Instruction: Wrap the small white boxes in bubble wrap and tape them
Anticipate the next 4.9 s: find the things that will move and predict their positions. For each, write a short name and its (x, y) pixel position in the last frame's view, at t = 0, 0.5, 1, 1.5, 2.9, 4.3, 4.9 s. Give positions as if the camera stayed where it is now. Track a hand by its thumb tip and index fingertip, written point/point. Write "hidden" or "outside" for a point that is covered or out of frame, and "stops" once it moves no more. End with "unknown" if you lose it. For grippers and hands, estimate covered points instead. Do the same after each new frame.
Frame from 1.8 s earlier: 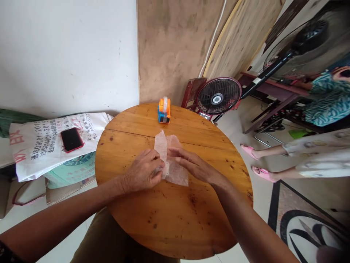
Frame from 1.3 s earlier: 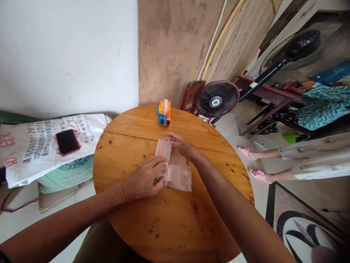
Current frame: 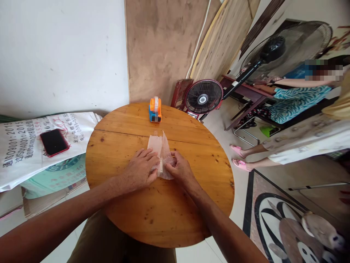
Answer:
left hand: (154, 168)/(158, 165) (154, 168)/(158, 162) (150, 167)/(154, 156) (155, 165)/(156, 165) (156, 167)/(162, 150) (158, 166)/(163, 160) (158, 167)/(161, 161)
right hand: (167, 164)/(165, 157) (160, 158)/(162, 150) (163, 167)/(157, 152) (165, 164)/(156, 152) (154, 139)/(157, 139) (155, 142)/(155, 138) (156, 132)/(161, 140)

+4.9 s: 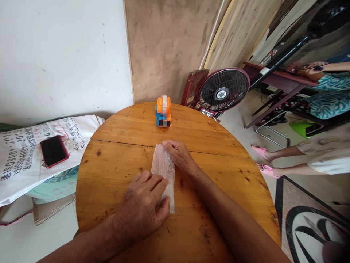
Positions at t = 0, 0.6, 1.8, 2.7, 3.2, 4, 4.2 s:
translucent bubble wrap sheet: (165, 172) (163, 172) (161, 189) (159, 184) (157, 196) (155, 202) (156, 199)
left hand: (165, 195)/(169, 186) (164, 195)/(170, 183) (159, 190)/(152, 178) (158, 192)/(160, 189) (155, 189)/(155, 180) (151, 198)/(156, 191) (153, 198)/(156, 189)
right hand: (163, 142)/(169, 152) (162, 141)/(169, 152) (164, 175)/(171, 189) (163, 171)/(170, 185) (162, 199)/(156, 205) (159, 219)/(147, 214) (164, 211)/(153, 210)

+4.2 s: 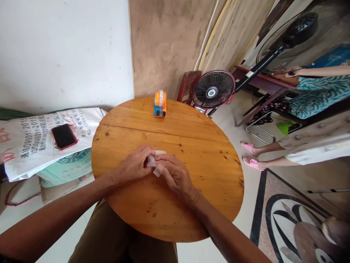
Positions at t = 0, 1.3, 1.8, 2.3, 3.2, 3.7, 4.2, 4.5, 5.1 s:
translucent bubble wrap sheet: (155, 161) (160, 153) (160, 151) (159, 151) (159, 150) (159, 151) (160, 152) (160, 153) (162, 159)
left hand: (153, 163)/(155, 157) (164, 149)/(161, 139) (164, 149)/(159, 138) (163, 149)/(155, 138) (165, 150)/(157, 139) (163, 150)/(157, 139) (165, 150)/(161, 139) (165, 150)/(160, 138) (167, 157)/(163, 140)
right hand: (161, 164)/(153, 166) (160, 157)/(167, 132) (158, 158)/(163, 145) (159, 157)/(162, 150) (160, 159)/(163, 156) (159, 159)/(160, 153) (160, 159)/(161, 149) (174, 145)/(172, 139) (166, 149)/(165, 148)

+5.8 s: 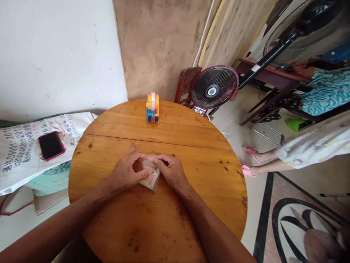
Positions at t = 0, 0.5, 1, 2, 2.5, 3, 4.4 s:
left hand: (149, 170)/(148, 160) (151, 171)/(147, 167) (151, 171)/(145, 168) (150, 168)/(145, 167) (151, 169)/(147, 166) (150, 169)/(145, 157) (150, 169)/(151, 153)
right hand: (155, 161)/(153, 166) (156, 161)/(156, 168) (156, 158)/(156, 166) (155, 161)/(156, 171) (155, 165)/(158, 176) unknown

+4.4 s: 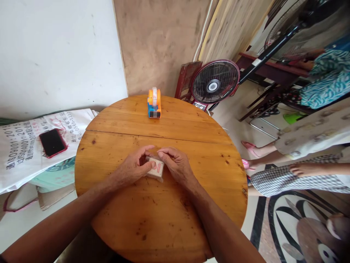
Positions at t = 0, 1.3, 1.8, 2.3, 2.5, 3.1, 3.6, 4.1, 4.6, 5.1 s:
left hand: (154, 163)/(155, 147) (151, 160)/(155, 154) (151, 160)/(155, 155) (151, 160)/(155, 155) (151, 160)/(155, 155) (147, 156)/(147, 148) (149, 161)/(151, 148) (148, 155)/(146, 148) stops
right hand: (160, 153)/(156, 156) (155, 164)/(150, 165) (155, 167)/(151, 166) (158, 162)/(152, 164) (161, 158)/(154, 163) (158, 177)/(156, 149) (155, 174)/(150, 151) (153, 180)/(155, 148) (161, 169)/(162, 159) (158, 166)/(158, 166)

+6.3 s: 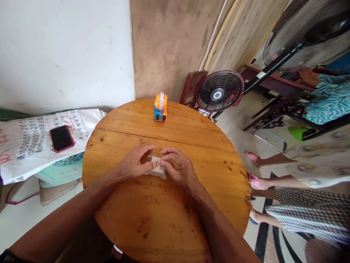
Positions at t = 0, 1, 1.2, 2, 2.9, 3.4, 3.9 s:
translucent bubble wrap sheet: (157, 167) (158, 168) (159, 168) (164, 165) (161, 155) stops
left hand: (156, 162)/(155, 148) (159, 166)/(157, 149) (159, 170)/(159, 149) (157, 176)/(163, 148) (154, 168)/(159, 158) (159, 179)/(161, 165) (159, 176)/(161, 160)
right hand: (161, 161)/(161, 163) (166, 157)/(165, 160) (167, 156)/(166, 159) (184, 143)/(181, 146) (186, 142)/(185, 140) (171, 153)/(167, 152) (165, 156)/(166, 153)

